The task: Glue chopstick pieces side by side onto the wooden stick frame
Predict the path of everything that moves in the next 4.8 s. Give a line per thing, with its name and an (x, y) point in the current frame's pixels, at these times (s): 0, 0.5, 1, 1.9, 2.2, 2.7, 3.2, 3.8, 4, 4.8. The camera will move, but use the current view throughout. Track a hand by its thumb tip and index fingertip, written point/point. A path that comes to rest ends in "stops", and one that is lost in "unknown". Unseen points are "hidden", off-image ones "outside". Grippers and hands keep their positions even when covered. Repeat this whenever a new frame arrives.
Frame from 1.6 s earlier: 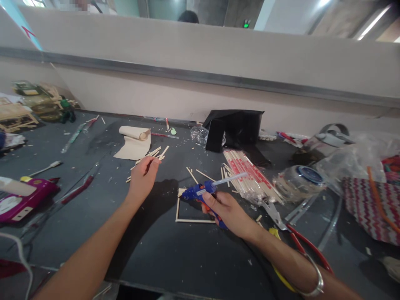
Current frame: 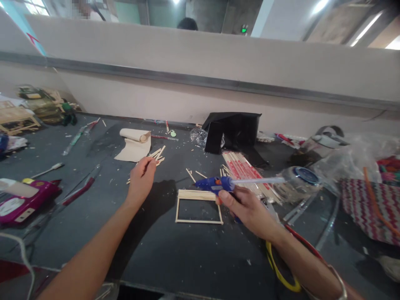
blue hot glue gun: (219, 186) (331, 165) (307, 170) stops
wooden chopstick piece: (156, 161) (186, 174) (199, 199) stops
left hand: (155, 162)/(159, 165) (179, 178)/(181, 178) (196, 203)/(199, 201) (184, 181)/(187, 182) (176, 183)/(178, 183) (182, 192)/(185, 189) (184, 199)/(186, 190) (184, 200)/(185, 191) (179, 194)/(182, 187) (179, 195)/(179, 189)
right hand: (219, 192)/(219, 204) (310, 171)/(327, 158) (297, 175)/(311, 164) (211, 203)/(210, 207) (211, 203)/(211, 207) (211, 202)/(211, 206) (217, 197)/(214, 196) (226, 198)/(221, 197) (226, 198)/(222, 198) (220, 200)/(221, 202)

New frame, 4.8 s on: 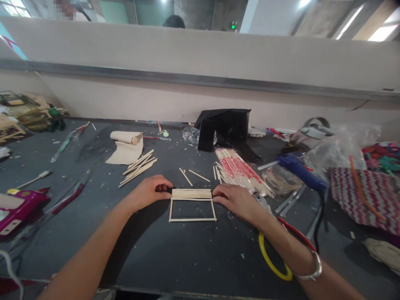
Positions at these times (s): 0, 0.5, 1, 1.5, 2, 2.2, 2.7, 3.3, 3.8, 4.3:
left hand: (172, 196)/(173, 190) (177, 198)/(179, 185) (181, 200)/(182, 190) (181, 200)/(182, 192) (172, 185)/(173, 181) (170, 191)/(172, 187) (171, 197)/(168, 198) (175, 195)/(177, 184) (177, 200)/(180, 192) (156, 172)/(157, 169)
right hand: (214, 197)/(214, 199) (214, 199)/(209, 192) (210, 199)/(208, 196) (210, 197)/(210, 197) (213, 194)/(209, 190) (216, 192)/(213, 190) (217, 197)/(215, 203) (212, 196)/(210, 189) (209, 198)/(206, 193) (211, 192)/(210, 186)

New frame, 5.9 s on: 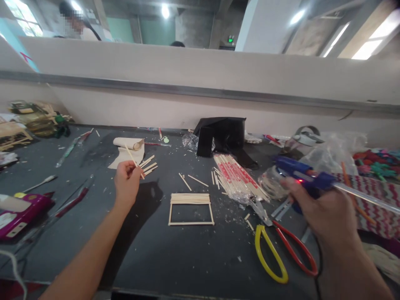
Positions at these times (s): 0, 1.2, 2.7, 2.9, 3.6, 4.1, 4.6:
blue hot glue gun: (303, 177) (193, 200) (193, 201) (193, 201) (205, 195) (239, 207) (241, 209)
wooden chopstick piece: (134, 161) (151, 168) (155, 173) stops
left hand: (141, 170)/(137, 165) (155, 177)/(152, 161) (159, 181)/(153, 163) stops
right hand: (284, 181)/(281, 182) (190, 203)/(196, 218) (190, 204)/(193, 214) (189, 203)/(192, 212) (202, 197)/(207, 214) (235, 209)/(242, 229) (236, 210)/(243, 229)

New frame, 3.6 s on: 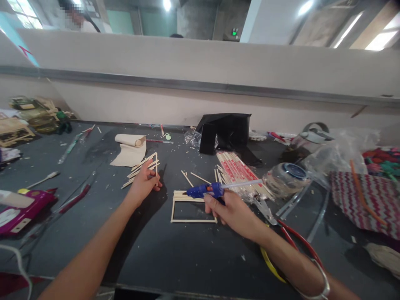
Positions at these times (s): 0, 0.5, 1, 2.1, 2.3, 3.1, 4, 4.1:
blue hot glue gun: (209, 193) (242, 205) (244, 207) (243, 206) (243, 206) (294, 164) (275, 170) (275, 170)
wooden chopstick piece: (156, 170) (156, 169) (156, 169) (156, 169) (157, 169) (197, 203) (195, 204) (194, 203)
left hand: (161, 178)/(154, 160) (162, 177)/(154, 161) (162, 177)/(154, 161) (162, 177)/(153, 161) (163, 177)/(154, 161) (187, 203)/(193, 203) (185, 205)/(189, 204) (185, 204)/(189, 204)
right hand: (205, 195)/(210, 212) (239, 207)/(246, 227) (240, 208)/(247, 227) (240, 207)/(248, 226) (239, 207)/(247, 225) (286, 166)/(299, 153) (212, 209)/(208, 206) (208, 208)/(206, 207)

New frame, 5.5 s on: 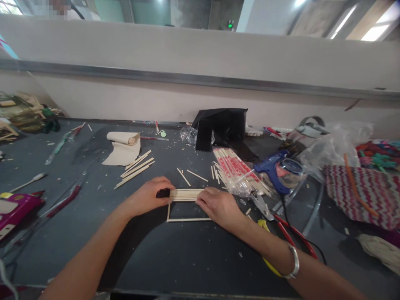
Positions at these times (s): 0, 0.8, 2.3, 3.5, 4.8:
blue hot glue gun: (271, 167) (271, 167) (271, 167) (296, 167) (299, 165)
rectangular wooden stick frame: (190, 205) (190, 205) (190, 205) (190, 205) (195, 211)
wooden chopstick piece: (189, 201) (190, 200) (191, 199) (193, 199) (196, 206)
left hand: (173, 199)/(177, 192) (172, 196)/(175, 189) (175, 197)/(177, 186) (192, 202)/(195, 190) (195, 210)/(199, 183)
right hand: (198, 201)/(201, 204) (217, 193)/(215, 195) (242, 181)/(245, 167) (311, 174)/(305, 164) (205, 202)/(205, 204)

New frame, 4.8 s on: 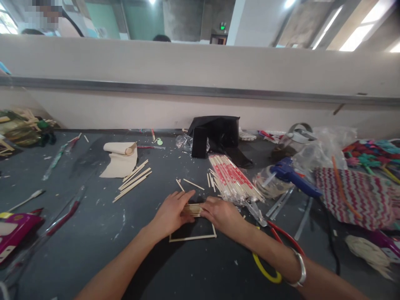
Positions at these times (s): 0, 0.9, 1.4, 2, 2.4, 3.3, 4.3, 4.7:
left hand: (193, 220)/(196, 193) (181, 221)/(183, 209) (181, 223)/(182, 203) (182, 217)/(189, 213) (184, 218)/(188, 210) (136, 181)/(136, 185) (135, 171)/(136, 172) (139, 171)/(140, 171)
right hand: (202, 211)/(203, 213) (200, 216)/(203, 213) (205, 211)/(203, 204) (208, 214)/(209, 213) (208, 214)/(207, 209) (215, 204)/(211, 203) (271, 185)/(278, 167) unknown

